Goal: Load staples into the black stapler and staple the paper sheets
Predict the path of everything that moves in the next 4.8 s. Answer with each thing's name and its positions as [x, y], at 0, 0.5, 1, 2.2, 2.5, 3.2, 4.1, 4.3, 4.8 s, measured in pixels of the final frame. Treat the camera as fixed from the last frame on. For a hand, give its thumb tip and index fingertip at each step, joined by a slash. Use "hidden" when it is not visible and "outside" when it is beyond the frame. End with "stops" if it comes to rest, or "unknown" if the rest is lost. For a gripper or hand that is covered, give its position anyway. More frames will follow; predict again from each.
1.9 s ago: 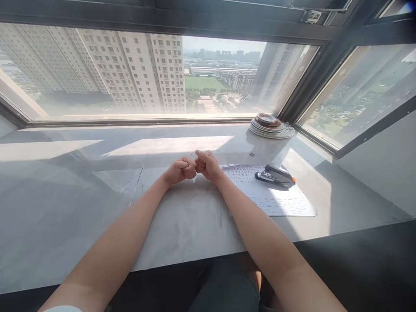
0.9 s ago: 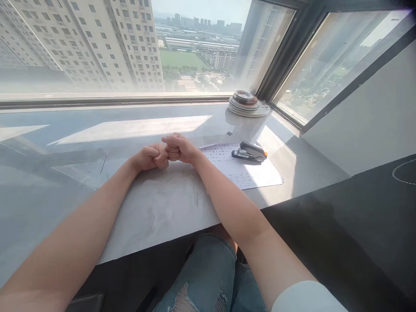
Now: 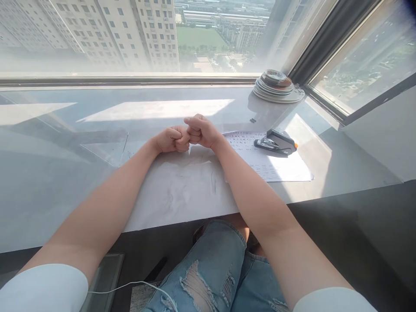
black stapler: [277, 142] [277, 142] [277, 142] [277, 142] [277, 142] [222, 147] [164, 151] [162, 151] [171, 160]
handwritten paper sheets: [268, 158] [268, 158] [268, 158] [261, 159] [259, 159] [209, 166] [153, 172] [154, 176] [155, 179]
left hand: [182, 143]/[174, 141] [181, 143]/[173, 140] [181, 146]/[175, 142] [181, 147]/[176, 142] [180, 150]/[174, 145] [107, 127]/[96, 126] [92, 140]/[102, 144] [97, 140]/[106, 145] [93, 141]/[106, 145]
right hand: [182, 120]/[202, 126] [183, 119]/[203, 126] [207, 106]/[211, 115] [229, 119]/[246, 120] [223, 121]/[241, 120] [165, 129]/[186, 124] [88, 161]/[115, 139] [89, 192]/[114, 163] [84, 191]/[117, 164]

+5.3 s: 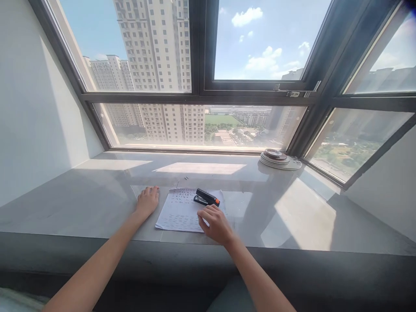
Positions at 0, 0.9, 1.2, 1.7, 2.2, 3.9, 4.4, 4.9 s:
black stapler: [207, 198] [205, 201] [214, 202] [234, 204] [235, 208] stops
handwritten paper sheets: [188, 212] [188, 212] [199, 220] [220, 229] stops
left hand: [156, 194]/[158, 190] [156, 202]/[162, 194] [179, 222]/[184, 208] [191, 215]/[194, 202] [191, 218]/[193, 206] stops
right hand: [202, 216]/[197, 220] [209, 201]/[211, 191] [217, 208]/[215, 198] [239, 212]/[236, 202] [243, 208]/[242, 199] [241, 214]/[241, 204] unknown

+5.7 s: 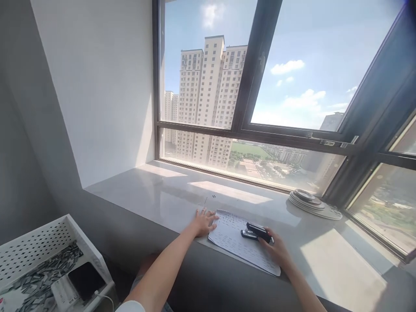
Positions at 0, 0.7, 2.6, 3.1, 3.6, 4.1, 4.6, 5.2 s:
black stapler: [257, 233] [255, 229] [256, 237] [258, 239] [255, 236] [250, 230] [239, 221] [256, 237]
left hand: [217, 226]/[219, 218] [216, 224]/[219, 217] [219, 226]/[222, 217] [231, 219]/[235, 221] [228, 213]/[235, 217] [224, 211]/[231, 213] [221, 211]/[226, 212] [252, 220]/[247, 227]
right hand: [260, 236]/[261, 229] [260, 237]/[260, 228] [260, 240]/[260, 234] [267, 237]/[262, 233] [268, 232]/[261, 229] [259, 235]/[254, 231] [249, 231]/[245, 228] [257, 238]/[260, 232]

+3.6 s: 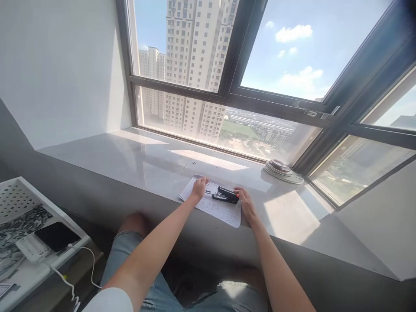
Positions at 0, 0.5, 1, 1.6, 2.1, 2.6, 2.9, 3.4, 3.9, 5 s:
black stapler: [226, 195] [222, 190] [213, 183] [225, 195] [231, 200] [226, 197] [226, 197] [226, 197] [226, 197] [223, 192]
small strip of staples: hidden hidden hidden hidden hidden [255, 193] [262, 191] [257, 188] hidden [259, 183]
left hand: [204, 177]/[210, 181] [200, 175]/[207, 177] [197, 175]/[202, 176] [223, 180]/[218, 187] [238, 196]/[229, 205] [201, 184]/[201, 188] [186, 186]/[186, 188] [187, 188]/[186, 190] [187, 186]/[187, 190] [189, 186]/[189, 181]
right hand: [238, 191]/[232, 190] [229, 194]/[225, 191] [220, 190]/[217, 188] [227, 196]/[230, 192] [233, 198]/[229, 195] [255, 193]/[253, 194] [263, 194]/[260, 192] [256, 192]/[253, 189] [256, 188]/[258, 183] [225, 199]/[224, 191]

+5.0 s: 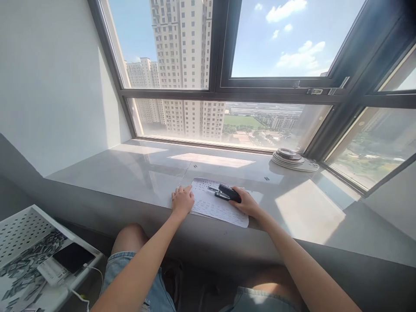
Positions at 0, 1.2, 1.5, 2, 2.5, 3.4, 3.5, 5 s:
black stapler: [228, 193] [224, 182] stops
small strip of staples: [195, 166] [196, 166] [209, 167] [212, 173] [212, 175] [213, 179] stops
left hand: [191, 192]/[191, 186] [195, 166]/[197, 166] [209, 166]/[209, 166] [212, 172]/[212, 173] [212, 175]/[213, 175] [212, 181]/[214, 180] stops
right hand: [230, 201]/[228, 192] [225, 186]/[224, 184] [225, 184]/[221, 181] stops

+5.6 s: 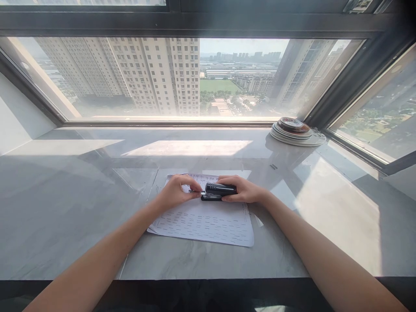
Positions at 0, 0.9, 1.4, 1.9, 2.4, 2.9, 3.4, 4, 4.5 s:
black stapler: [219, 192] [219, 192] [219, 191] [219, 192] [219, 192] [219, 192] [217, 194] [213, 199] [241, 170]
handwritten paper sheets: [203, 212] [203, 212] [203, 212] [203, 212] [203, 212] [203, 212] [203, 212] [203, 212] [192, 212]
small strip of staples: [200, 192] [198, 182] [202, 190] [202, 192] [201, 192] [201, 193] hidden hidden hidden
left hand: [203, 195]/[203, 193] [201, 186]/[202, 182] [204, 197]/[204, 186] [203, 198]/[204, 188] [202, 197]/[203, 190] [202, 198]/[204, 193] [196, 201]/[200, 195] [204, 206]/[205, 186] [188, 179]/[195, 178]
right hand: [223, 200]/[215, 192] [223, 200]/[214, 192] [223, 200]/[216, 194] [223, 200]/[217, 194] [223, 200]/[216, 193] [223, 200]/[215, 193] [220, 202]/[213, 195] [214, 204]/[211, 199] [242, 171]/[237, 166]

